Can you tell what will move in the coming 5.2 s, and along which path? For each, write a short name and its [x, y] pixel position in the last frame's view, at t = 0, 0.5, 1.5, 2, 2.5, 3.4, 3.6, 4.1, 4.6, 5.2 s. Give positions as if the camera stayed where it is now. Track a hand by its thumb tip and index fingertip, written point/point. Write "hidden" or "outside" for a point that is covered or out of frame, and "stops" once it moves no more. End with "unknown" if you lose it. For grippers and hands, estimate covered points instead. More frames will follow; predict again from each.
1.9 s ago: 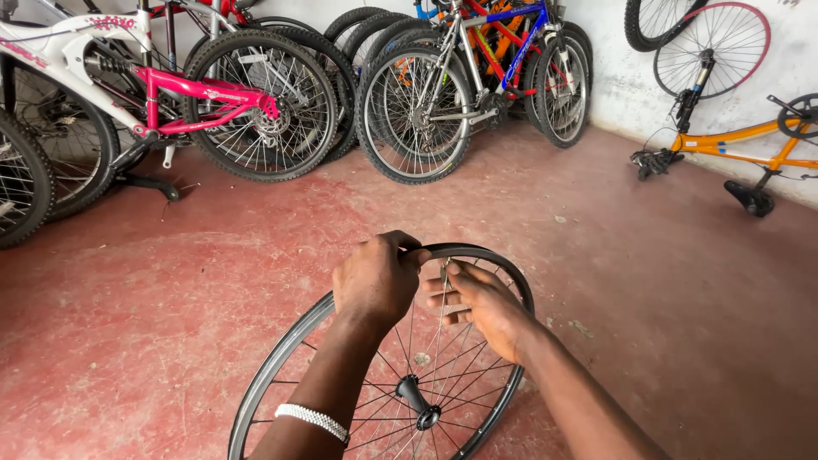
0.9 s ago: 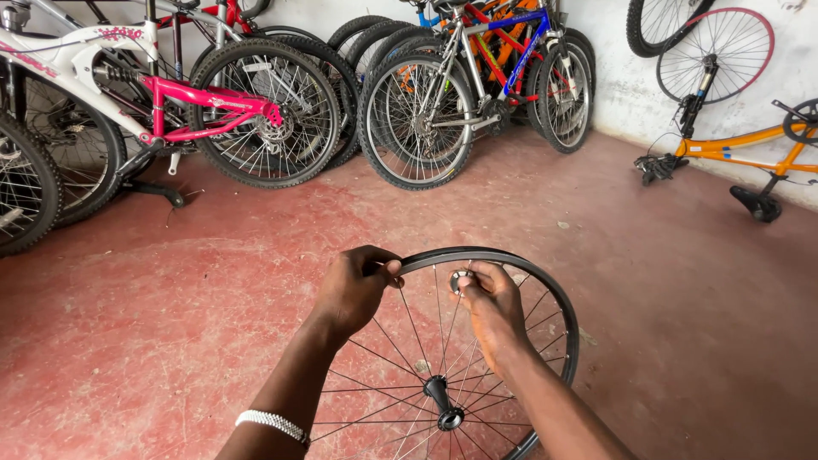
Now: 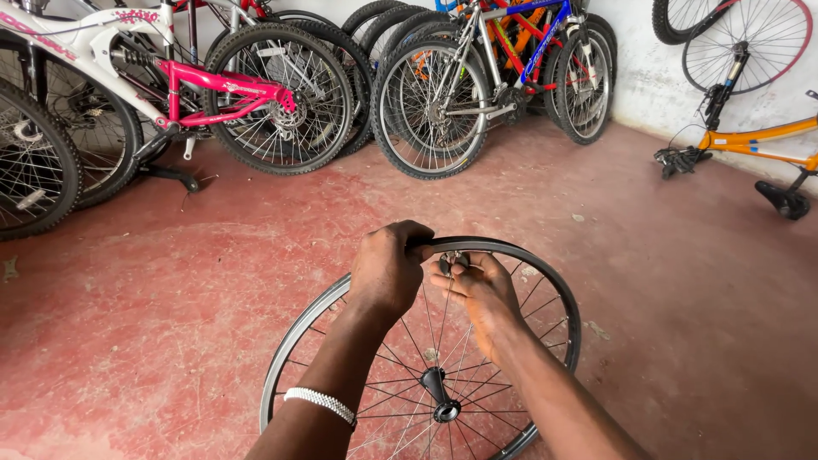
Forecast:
black bicycle wheel without tire: [440, 395] [440, 388] [443, 386] [449, 387] [444, 387] [455, 391] [453, 393] [446, 390] [458, 393] [445, 391]
round metal spoke wrench: [454, 262] [452, 261] [453, 257] [471, 259] [457, 259] [482, 262] [483, 266] [472, 260] [493, 264] [471, 262]
left hand: [426, 250]/[434, 240] [428, 246]/[432, 236] [429, 248]/[435, 242] [447, 252]/[453, 248] [432, 249]/[438, 245] [462, 255]/[467, 252] [462, 259]/[465, 256] [446, 257]/[447, 252] [474, 260]/[472, 261] [445, 252]/[447, 248]
right hand: [455, 273]/[454, 261] [453, 274]/[453, 263] [449, 276]/[453, 245] [455, 259]/[453, 271] [451, 272]/[460, 265] [476, 261]/[480, 268] [468, 256]/[465, 272] [454, 263]/[466, 268] [478, 259]/[507, 272] [471, 274]/[474, 255]

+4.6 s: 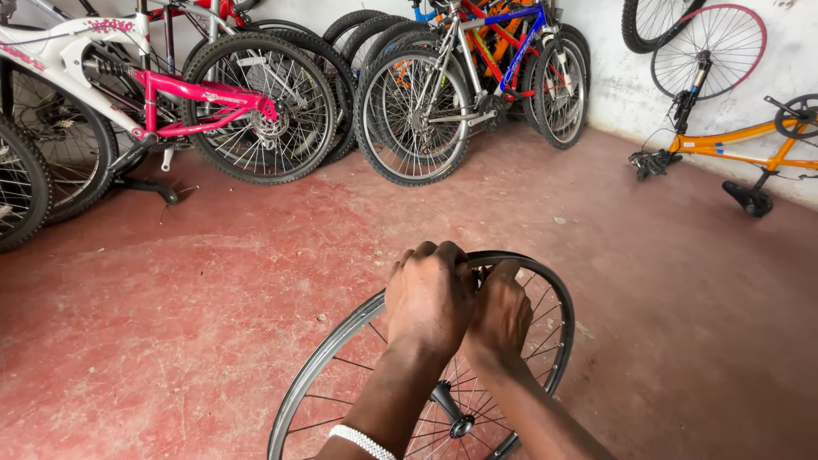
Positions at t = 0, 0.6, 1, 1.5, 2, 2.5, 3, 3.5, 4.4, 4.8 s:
round metal spoke wrench: [481, 275] [459, 274] [467, 274] [479, 275] [466, 272] [454, 272] [457, 294] [489, 289] [487, 268] [486, 266]
left hand: [462, 273]/[460, 274] [433, 265]/[435, 261] [442, 267]/[445, 264] [452, 273]/[455, 272] [444, 268]/[448, 264] [433, 265]/[436, 260] stops
right hand: [465, 271]/[494, 282] [459, 286]/[461, 266] [454, 274]/[476, 283] [464, 273]/[490, 277] [456, 266]/[466, 275] [445, 287]/[449, 275] [467, 301]/[463, 289] [496, 291]/[489, 275] [481, 275]/[482, 268] [486, 276]/[482, 265]

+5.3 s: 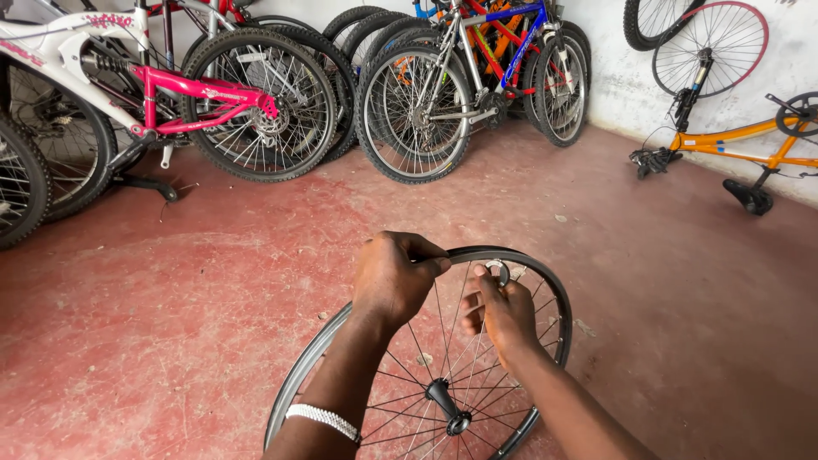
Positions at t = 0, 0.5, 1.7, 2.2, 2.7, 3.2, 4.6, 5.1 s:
round metal spoke wrench: [496, 272] [484, 269] [497, 270] [487, 268] [510, 274] [481, 267] [486, 280] [506, 287]
right hand: [479, 267]/[468, 289] [502, 260]/[480, 269] [479, 268]/[481, 278] [483, 259]/[478, 271] [498, 269]/[517, 285] [471, 271]/[489, 267] [490, 280]/[493, 275] [508, 288]/[509, 288]

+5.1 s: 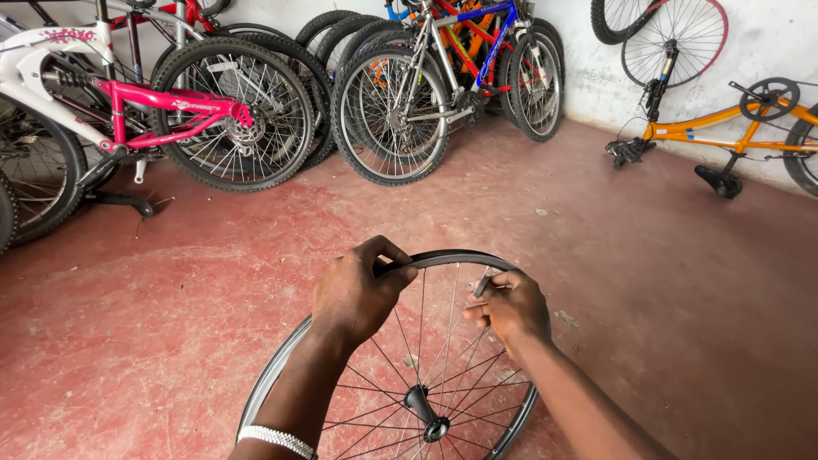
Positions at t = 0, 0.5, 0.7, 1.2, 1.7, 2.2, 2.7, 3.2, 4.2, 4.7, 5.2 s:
black bicycle wheel without tire: [426, 413] [424, 414] [423, 413] [424, 414] [428, 414] [452, 408] [453, 412] [445, 408] [448, 409] [436, 407] [436, 405]
round metal spoke wrench: [483, 286] [478, 291] [479, 288] [473, 284] [475, 277] [503, 273] [505, 273] [488, 270] [469, 298] [482, 309] [497, 278]
left hand: [409, 278]/[408, 272] [407, 279]/[404, 274] [406, 280]/[403, 274] [403, 281]/[399, 272] [397, 282]/[393, 273] [428, 286]/[423, 279] [432, 288]/[426, 282] [409, 285]/[405, 276] [414, 287]/[410, 278] [390, 282]/[386, 275] [394, 280]/[389, 274]
right hand: [485, 287]/[487, 287] [492, 296]/[476, 286] [478, 297]/[465, 287] [469, 284]/[462, 268] [480, 278]/[471, 273] [485, 276]/[509, 281] [484, 273]/[482, 276] [476, 265]/[484, 285] [472, 303]/[481, 302] [481, 310]/[484, 312] [499, 282]/[501, 278]

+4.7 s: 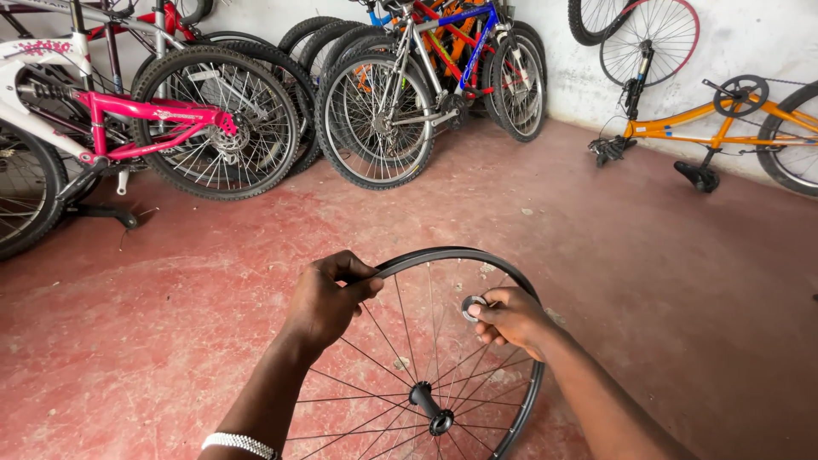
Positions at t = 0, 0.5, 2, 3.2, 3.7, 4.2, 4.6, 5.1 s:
black bicycle wheel without tire: [431, 408] [431, 406] [434, 380] [437, 375] [447, 379] [458, 385] [443, 374] [456, 381]
round metal spoke wrench: [474, 308] [488, 277] [467, 261] [464, 257] [482, 260] [512, 265] [476, 257] [505, 258]
left hand: [381, 285]/[377, 278] [385, 283]/[379, 277] [345, 303]/[335, 287] [345, 316]/[346, 290] [365, 317]/[365, 293] [383, 317]/[382, 296] [358, 304]/[357, 286] [385, 317]/[381, 297]
right hand: [474, 309]/[476, 311] [490, 281]/[491, 277] [441, 269]/[456, 266] [466, 267]/[469, 251] [464, 260]/[478, 270] [497, 266]/[500, 283] [471, 256]/[468, 261] [493, 256]/[510, 273]

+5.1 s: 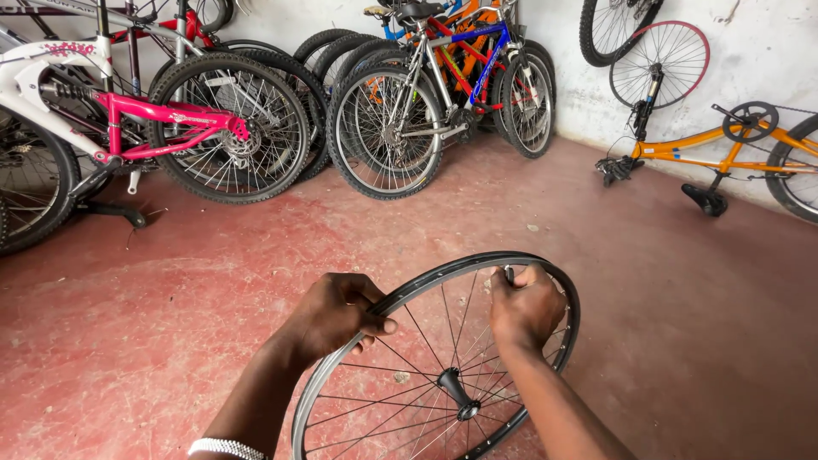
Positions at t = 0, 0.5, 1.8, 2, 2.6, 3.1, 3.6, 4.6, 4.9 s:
black bicycle wheel without tire: [458, 394] [451, 384] [432, 389] [419, 398] [419, 397] [417, 401] [424, 406] stops
round metal spoke wrench: [509, 275] [484, 293] [467, 283] [439, 286] [437, 286] [442, 275] [451, 278] [468, 288] [460, 283]
left hand: [390, 328]/[387, 308] [381, 316]/[377, 299] [350, 325]/[348, 310] [380, 290]/[377, 277] [392, 287]/[395, 272] [390, 288]/[391, 271] [398, 296]/[396, 276] [411, 303]/[411, 280] [401, 299]/[405, 279]
right hand: [497, 272]/[513, 289] [478, 290]/[481, 291] [465, 292]/[470, 286] [445, 291]/[443, 282] [440, 300]/[437, 280] [445, 289]/[444, 270] [440, 288]/[448, 273] [458, 292]/[473, 304] [456, 292]/[459, 298]

